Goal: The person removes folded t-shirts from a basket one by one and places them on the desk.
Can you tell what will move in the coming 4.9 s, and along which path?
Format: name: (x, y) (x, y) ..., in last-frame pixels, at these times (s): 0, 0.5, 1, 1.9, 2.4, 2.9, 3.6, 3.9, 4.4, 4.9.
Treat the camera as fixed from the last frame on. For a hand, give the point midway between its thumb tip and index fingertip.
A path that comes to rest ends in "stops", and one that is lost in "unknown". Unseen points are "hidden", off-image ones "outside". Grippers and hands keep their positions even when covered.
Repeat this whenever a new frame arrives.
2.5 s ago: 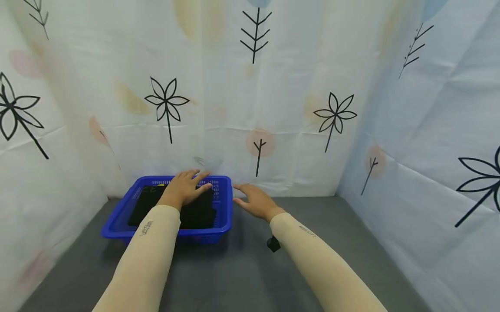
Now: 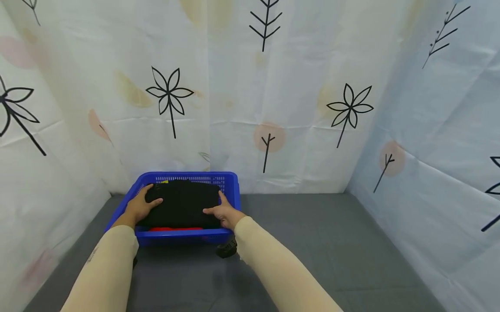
folded black t-shirt: (181, 204) (181, 204) (181, 204) (181, 204) (181, 203) (181, 203) (183, 201) (187, 198) (195, 190) (210, 183)
right hand: (209, 202) (205, 203) (204, 203) (205, 200) (205, 198) (205, 199) (208, 196) (212, 192) (222, 183) (235, 176)

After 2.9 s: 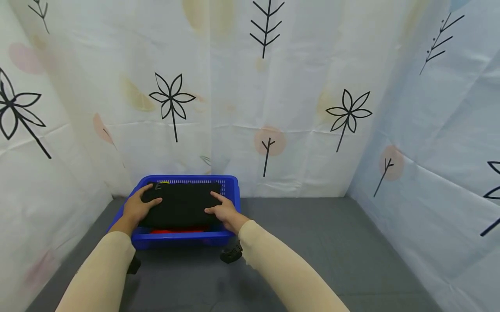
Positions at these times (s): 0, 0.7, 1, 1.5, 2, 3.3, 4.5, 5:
folded black t-shirt: (182, 205) (184, 204) (187, 200) (196, 192) (210, 186) (257, 184) (288, 191) (295, 198)
right hand: (206, 201) (208, 199) (212, 195) (222, 186) (235, 179) (281, 176) (313, 186) (320, 195)

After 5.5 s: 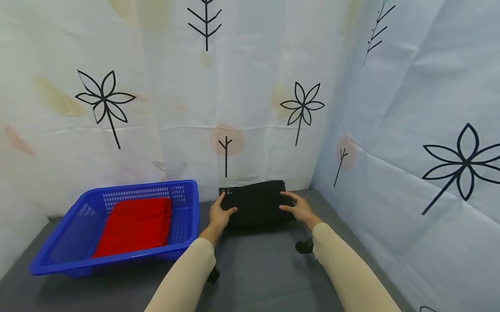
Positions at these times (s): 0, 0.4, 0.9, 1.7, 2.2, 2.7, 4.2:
left hand: (228, 200) (230, 206) (228, 209) (225, 208) (220, 190) (178, 175) (108, 204)
right hand: (280, 200) (280, 207) (281, 210) (287, 211) (265, 196) (222, 194) (159, 213)

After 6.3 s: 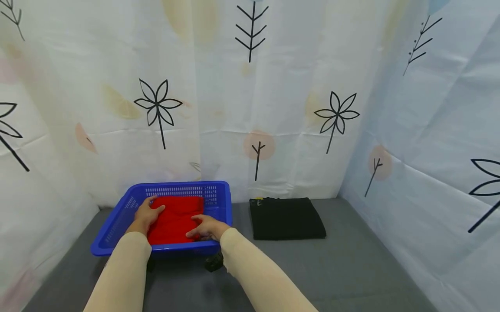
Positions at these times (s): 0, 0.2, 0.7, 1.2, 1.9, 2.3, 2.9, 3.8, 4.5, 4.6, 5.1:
folded red t-shirt: (177, 219) (176, 219) (176, 219) (177, 219) (176, 218) (172, 216) (174, 211) (181, 207) (191, 210) (193, 211) (199, 217)
left hand: (156, 202) (156, 203) (157, 203) (159, 203) (158, 200) (155, 195) (157, 187) (167, 179) (174, 184) (176, 184) (180, 188)
right hand: (185, 229) (187, 228) (188, 226) (184, 229) (182, 230) (181, 224) (185, 215) (197, 206) (209, 208) (210, 208) (216, 213)

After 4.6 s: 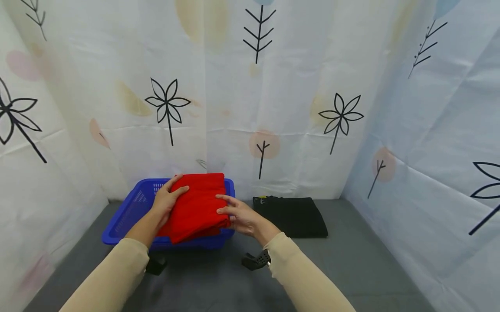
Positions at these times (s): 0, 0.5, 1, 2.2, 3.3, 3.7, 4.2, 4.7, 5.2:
folded red t-shirt: (198, 205) (205, 210) (207, 221) (222, 243) (243, 260) (250, 262) (264, 264) (282, 267) (301, 270)
left hand: (182, 180) (187, 184) (190, 191) (204, 211) (225, 229) (232, 231) (245, 233) (260, 238) (277, 243)
right hand: (215, 203) (221, 208) (225, 216) (241, 241) (262, 259) (269, 261) (283, 263) (300, 267) (320, 270)

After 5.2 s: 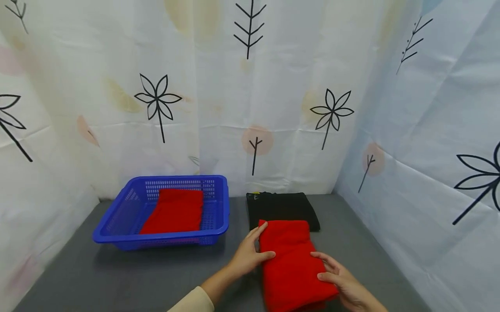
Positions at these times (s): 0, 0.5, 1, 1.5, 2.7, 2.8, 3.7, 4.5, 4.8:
folded red t-shirt: (293, 263) (306, 263) (314, 260) (320, 262) stops
left hand: (270, 238) (282, 240) (291, 239) (295, 242) (281, 229) (278, 223) (176, 162) unknown
right hand: (312, 263) (325, 261) (334, 257) (338, 259) (333, 248) (328, 241) (209, 197) (192, 210) (190, 214)

